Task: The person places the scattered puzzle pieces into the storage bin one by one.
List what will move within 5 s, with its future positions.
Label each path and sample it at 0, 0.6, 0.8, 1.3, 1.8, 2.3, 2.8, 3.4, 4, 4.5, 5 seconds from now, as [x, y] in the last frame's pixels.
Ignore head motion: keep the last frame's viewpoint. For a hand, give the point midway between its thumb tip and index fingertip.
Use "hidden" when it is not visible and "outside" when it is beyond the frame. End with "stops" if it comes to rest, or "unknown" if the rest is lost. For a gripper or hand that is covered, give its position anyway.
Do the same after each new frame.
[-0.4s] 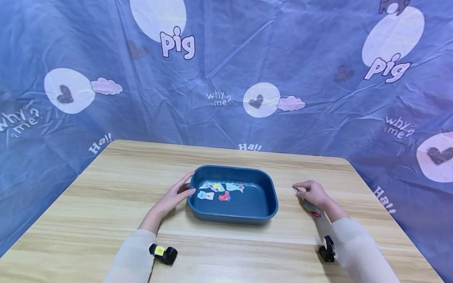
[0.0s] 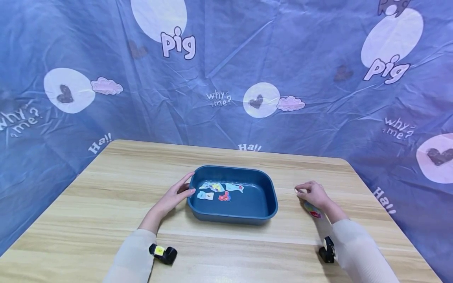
small pink and white puzzle piece: [298, 190] [298, 191] [297, 191] [297, 190] [295, 188] [290, 183] [284, 175] [271, 169] [254, 167] [239, 170] [226, 176]
right hand: [303, 192] [303, 193] [303, 193] [303, 193] [302, 190] [295, 184] [289, 176] [277, 171] [259, 169] [244, 171] [231, 177]

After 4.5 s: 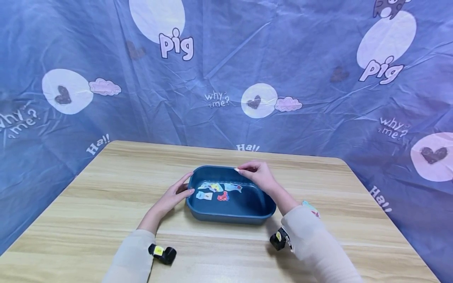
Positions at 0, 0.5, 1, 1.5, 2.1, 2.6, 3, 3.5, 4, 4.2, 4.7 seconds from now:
small pink and white puzzle piece: [237, 170] [225, 176] [218, 180] [211, 185] [207, 190] [206, 195] [204, 198] [203, 199] [202, 203] stops
right hand: [243, 171] [230, 177] [223, 181] [215, 186] [210, 192] [208, 197] [207, 199] [206, 201] [206, 204] stops

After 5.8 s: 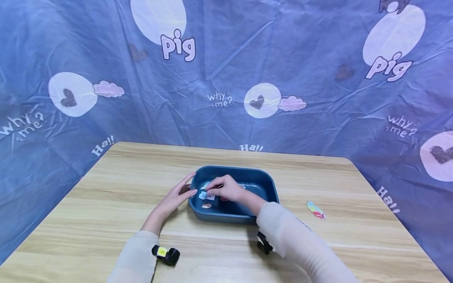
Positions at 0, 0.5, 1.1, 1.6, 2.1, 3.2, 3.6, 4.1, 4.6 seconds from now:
right hand: [211, 193] [230, 178] [270, 172] [293, 183] [311, 194] [323, 212] stops

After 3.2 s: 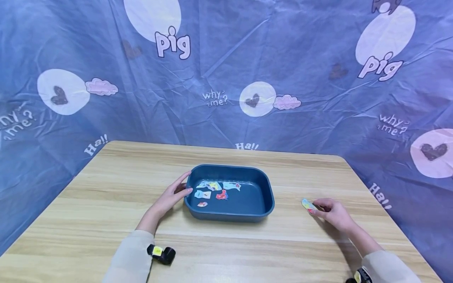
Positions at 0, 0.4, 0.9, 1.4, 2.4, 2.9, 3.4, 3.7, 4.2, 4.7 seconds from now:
green, yellow and red puzzle piece: [309, 206] [310, 206] [310, 206] [310, 206] [310, 201] [308, 194] [301, 183] [292, 178] [274, 171] [254, 173]
right hand: [317, 209] [318, 210] [317, 211] [318, 211] [319, 205] [318, 197] [309, 187] [300, 182] [281, 175] [261, 176]

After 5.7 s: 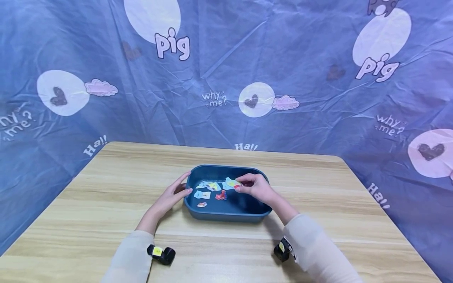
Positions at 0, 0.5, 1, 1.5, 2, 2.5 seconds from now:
green, yellow and red puzzle piece: [233, 184] [225, 190] [220, 194] [219, 199] [219, 204] hidden
right hand: [240, 186] [232, 193] [225, 197] [224, 201] [224, 207] unknown

